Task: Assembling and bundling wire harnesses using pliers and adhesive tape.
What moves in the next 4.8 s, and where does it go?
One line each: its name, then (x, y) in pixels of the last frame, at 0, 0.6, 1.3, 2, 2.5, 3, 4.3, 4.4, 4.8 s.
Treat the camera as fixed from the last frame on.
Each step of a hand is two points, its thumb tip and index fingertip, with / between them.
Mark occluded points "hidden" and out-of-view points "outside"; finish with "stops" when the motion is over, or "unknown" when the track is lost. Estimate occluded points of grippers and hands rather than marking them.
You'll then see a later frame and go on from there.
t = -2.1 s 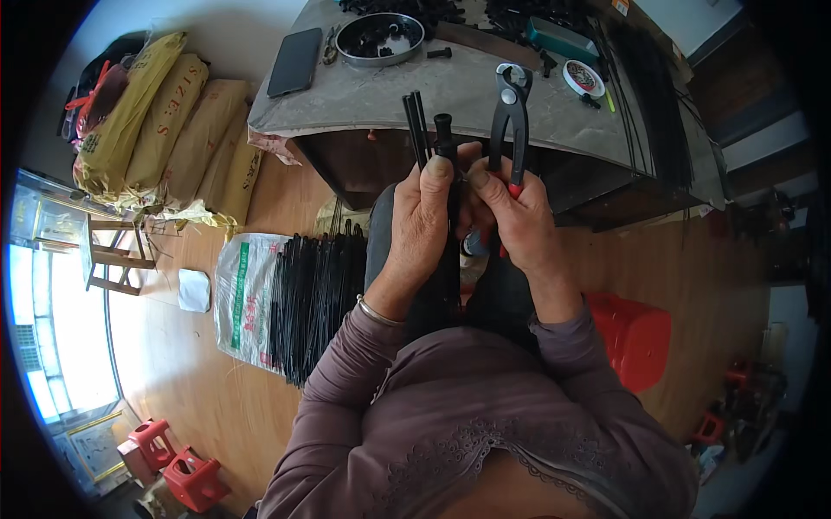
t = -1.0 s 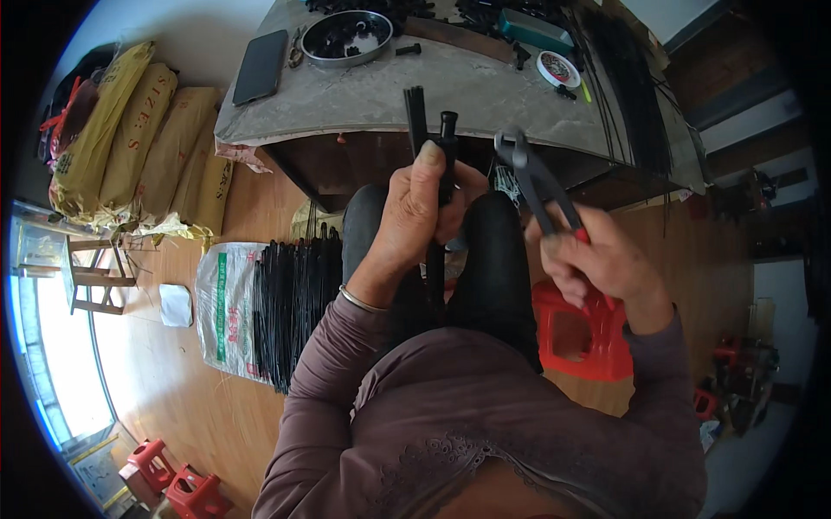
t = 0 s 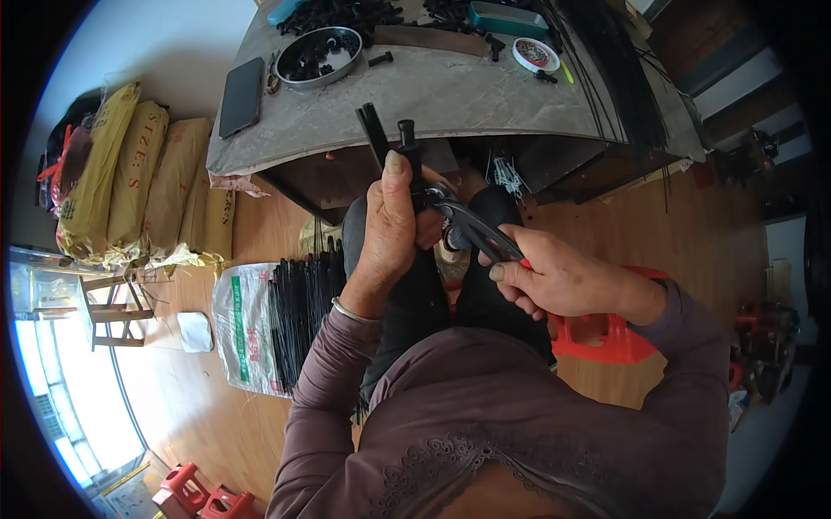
red-handled end-cutting pliers: (496, 244) (527, 229) (514, 228) (485, 86) stops
black umbrella rib bundle with runner: (415, 234) (423, 237) (429, 237) (408, 172) (538, 192) (463, 245) (441, 217) (439, 216) (435, 212)
left hand: (389, 150)/(447, 189) (404, 148)/(453, 182) (417, 144)/(460, 183) (412, 108)/(404, 131) (397, 177)/(435, 189) (484, 182)/(483, 172) (419, 121)/(431, 140) (401, 110)/(418, 125) (345, 58)/(347, 47)
right hand: (499, 268)/(493, 261) (532, 260)/(516, 250) (518, 260)/(507, 251) (462, 119)/(477, 96) (616, 187)/(597, 180) (445, 224)/(449, 212) (440, 198)/(442, 194) (439, 200)/(440, 195) (426, 190)/(426, 187)

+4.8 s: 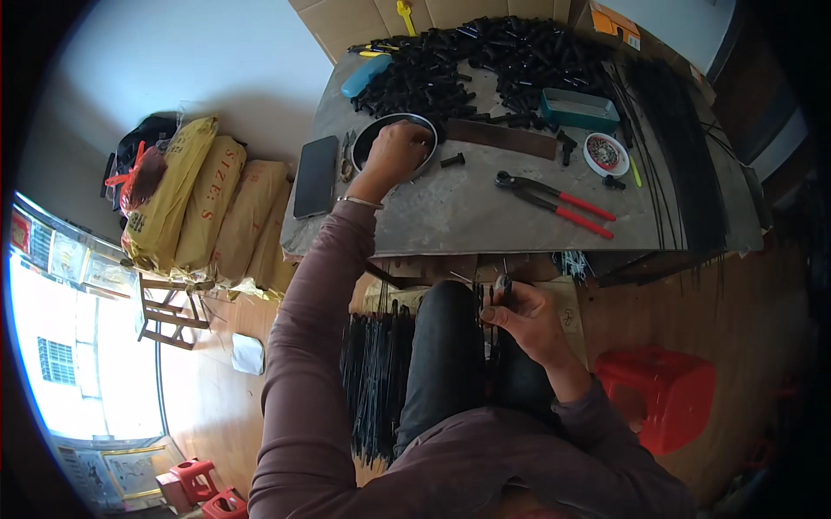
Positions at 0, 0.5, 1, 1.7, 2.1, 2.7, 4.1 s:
black umbrella rib bundle with runner: (491, 331) (485, 333) (493, 338) (487, 352) (480, 343) (485, 340) (517, 382)
black plastic notched cap: hidden (423, 154) (464, 279) (456, 283) (455, 287) (466, 285) (499, 369)
left hand: (422, 146)/(424, 133) (432, 160)/(434, 147) (473, 295)/(482, 281) (436, 275)/(464, 269) (441, 279)/(465, 275) (467, 299)/(470, 271) (486, 393)/(512, 354)
right hand: (486, 310)/(487, 305) (481, 317)/(488, 309) (476, 319)/(474, 315) (466, 327)/(468, 321) (460, 322)/(461, 316) (468, 310)/(467, 310) (494, 359)/(497, 353)

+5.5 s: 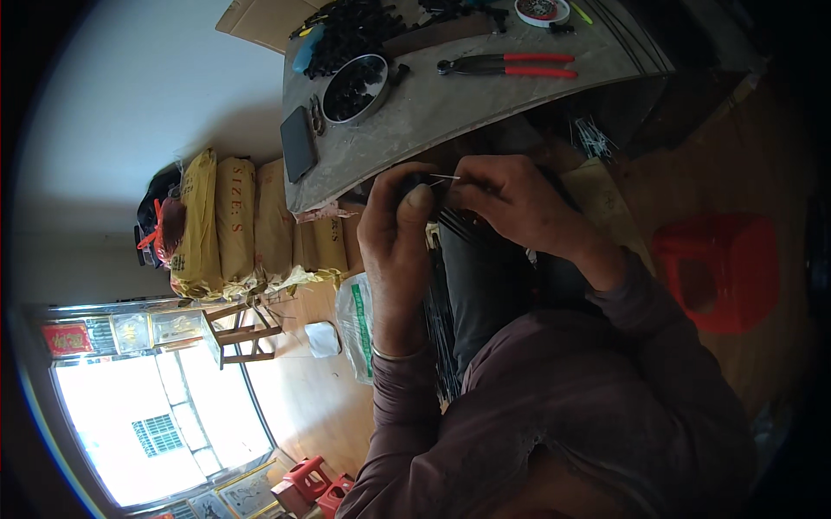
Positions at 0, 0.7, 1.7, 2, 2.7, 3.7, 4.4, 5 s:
red-handled end-cutting pliers: (504, 65) (504, 65) (504, 65) (504, 64) (511, 166) (514, 228) (519, 240) (526, 235)
black umbrella rib bundle with runner: (464, 218) (457, 230) (428, 243) (436, 234) (443, 238) (463, 252) (470, 262) (453, 254)
black plastic notched cap: (415, 186) (402, 196) (393, 217) (409, 212) (419, 204) (417, 225) (431, 230) (438, 219)
left hand: (422, 185)/(426, 169) (424, 198)/(437, 190) (350, 211)/(413, 214) (370, 204)/(440, 208) (372, 197)/(443, 196) (377, 215)/(438, 214) (399, 213)/(436, 217) (392, 199)/(463, 209)
right hand: (451, 193)/(459, 198) (442, 211)/(454, 209) (473, 79)/(486, 80) (502, 72)/(514, 60) (543, 163)/(524, 150) (553, 255)/(537, 224) (536, 266)/(549, 264) (526, 254)/(535, 272)

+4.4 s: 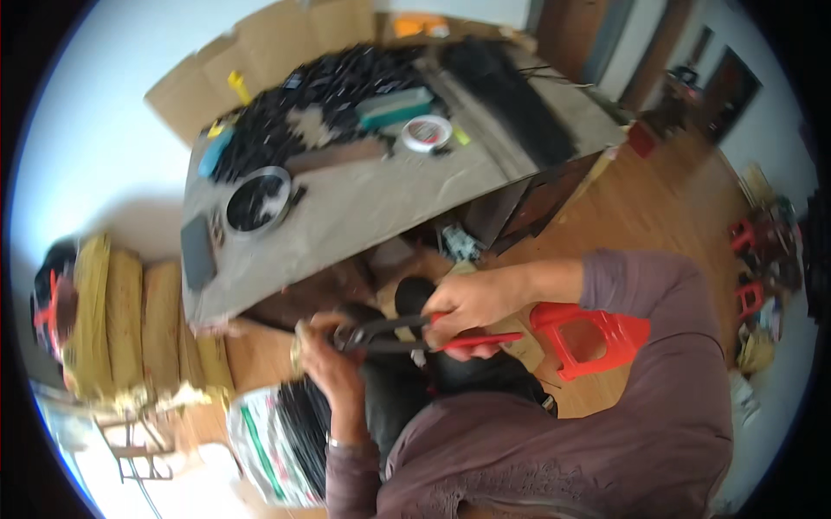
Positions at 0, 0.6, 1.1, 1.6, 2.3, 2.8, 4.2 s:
red-handled end-cutting pliers: (418, 333) (422, 330) (421, 326) (416, 329) (418, 321) (414, 208) (437, 114)
black umbrella rib bundle with runner: (374, 361) (360, 354) (357, 352) (358, 353) (362, 351) (357, 340) (358, 347)
black plastic notched cap: (335, 336) (343, 325) (343, 322) (339, 324) (347, 322) (332, 321) (328, 329)
left hand: (306, 321)/(337, 324) (303, 308)/(362, 315) (301, 302)/(364, 314) (298, 307)/(358, 315) (307, 300)/(362, 313) (299, 304)/(355, 317) (295, 329)/(357, 318)
right hand: (437, 352)/(447, 349) (426, 344)/(434, 359) (418, 341)/(436, 355) (412, 349)/(423, 356) (413, 336)/(436, 344) (422, 204)/(412, 195) (419, 119)/(421, 124)

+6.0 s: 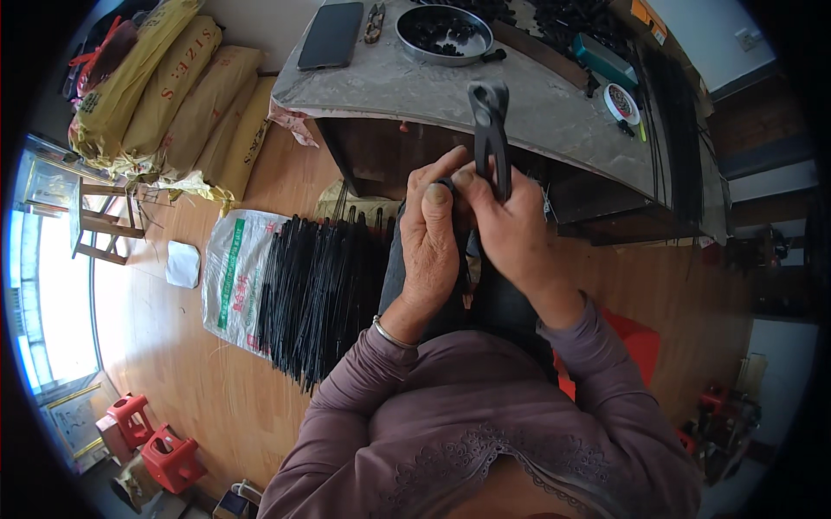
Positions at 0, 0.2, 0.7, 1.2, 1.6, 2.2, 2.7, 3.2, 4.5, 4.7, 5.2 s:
red-handled end-cutting pliers: (495, 166) (471, 213) (520, 259) (547, 251) (563, 244) (564, 137) (603, 135) stops
black umbrella rib bundle with runner: (457, 247) (435, 246) (439, 248) (461, 251) (468, 251) (335, 176) (288, 269) hidden hidden hidden hidden
black plastic notched cap: (445, 188) (416, 194) (432, 196) (455, 202) (468, 202) hidden hidden hidden hidden hidden hidden
bunch of loose black umbrella ribs: hidden hidden hidden hidden hidden hidden hidden (670, 139) (710, 83) (728, 82) (658, 14)
left hand: (435, 183)/(458, 159) (385, 164)/(442, 174) (401, 157)/(465, 198) (425, 161)/(478, 209) (444, 158)/(486, 210) (144, 65)/(194, 69) (256, 207)/(251, 202) (326, 233)/(311, 227) (341, 232)/(337, 229) (394, 190)/(396, 190) outside/(680, 19)
right hand: (459, 175)/(454, 185) (455, 228)/(440, 198) (512, 276)/(486, 266) (530, 269)/(528, 265) (546, 270)/(551, 272) (540, 154)/(562, 142) (627, 106)/(634, 106) (669, 125)/(671, 124) (704, 94)/(709, 99) (724, 85)/(727, 95) (663, 63)/(653, 72)

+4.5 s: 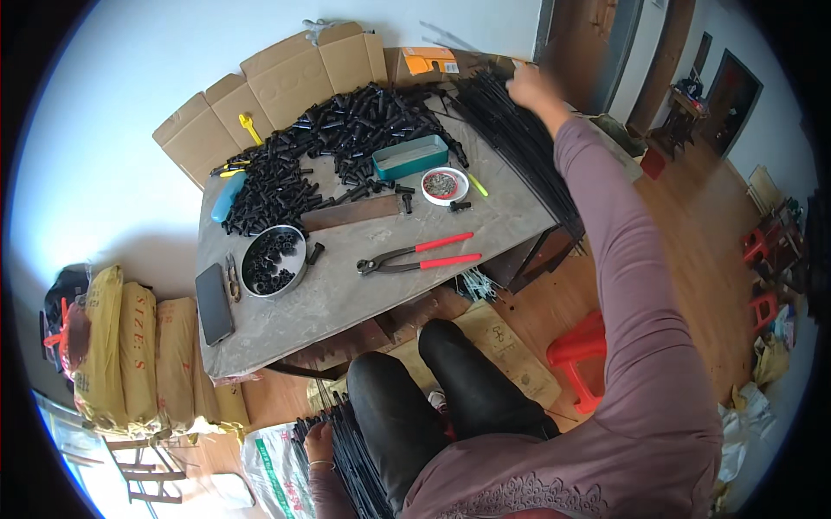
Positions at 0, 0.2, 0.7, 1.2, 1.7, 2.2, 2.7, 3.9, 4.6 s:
red-handled end-cutting pliers: (417, 257) (417, 257) (417, 257) (417, 257) (417, 257) (417, 257) (417, 257) (439, 251) (432, 234)
bunch of loose black umbrella ribs: (506, 70) (515, 52) (363, 124) (300, 172) (349, 177) (271, 136) (289, 186) (313, 198) (298, 258)
left hand: (327, 425)/(325, 423) (324, 393)/(330, 388) (349, 88)/(390, 93) (288, 105)/(317, 122) (329, 106)/(359, 120) (249, 71)/(287, 83) (274, 141)/(298, 156) (329, 180)/(348, 161) (349, 294)/(367, 278)
right hand: (509, 87)/(519, 83) (513, 62)/(525, 64) (401, 164)/(414, 166) (508, 149)/(511, 146) (391, 203)/(392, 183) (297, 205)/(307, 216) (307, 256)/(330, 270) (456, 259)/(454, 236) (317, 213)/(299, 195)

